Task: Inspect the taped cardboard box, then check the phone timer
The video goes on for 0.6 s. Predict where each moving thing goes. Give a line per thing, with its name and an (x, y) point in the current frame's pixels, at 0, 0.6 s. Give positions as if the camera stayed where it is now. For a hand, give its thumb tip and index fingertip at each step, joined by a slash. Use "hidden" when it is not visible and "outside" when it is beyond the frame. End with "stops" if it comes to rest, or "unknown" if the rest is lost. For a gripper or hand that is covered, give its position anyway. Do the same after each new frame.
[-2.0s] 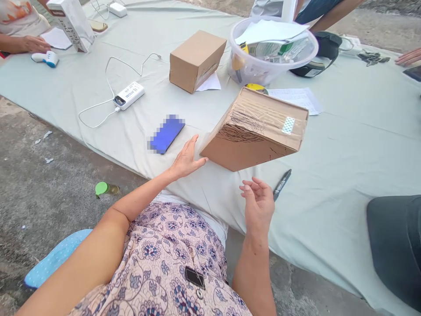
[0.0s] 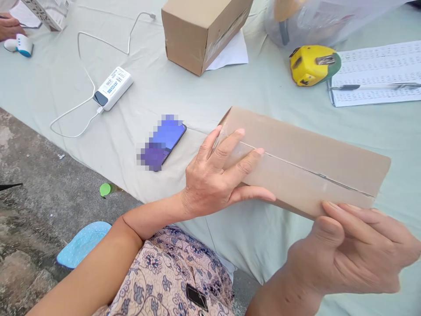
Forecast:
left hand: (266, 201)/(259, 151) (203, 168)/(188, 131)
right hand: (324, 215)/(324, 200) (370, 225)/(335, 206)

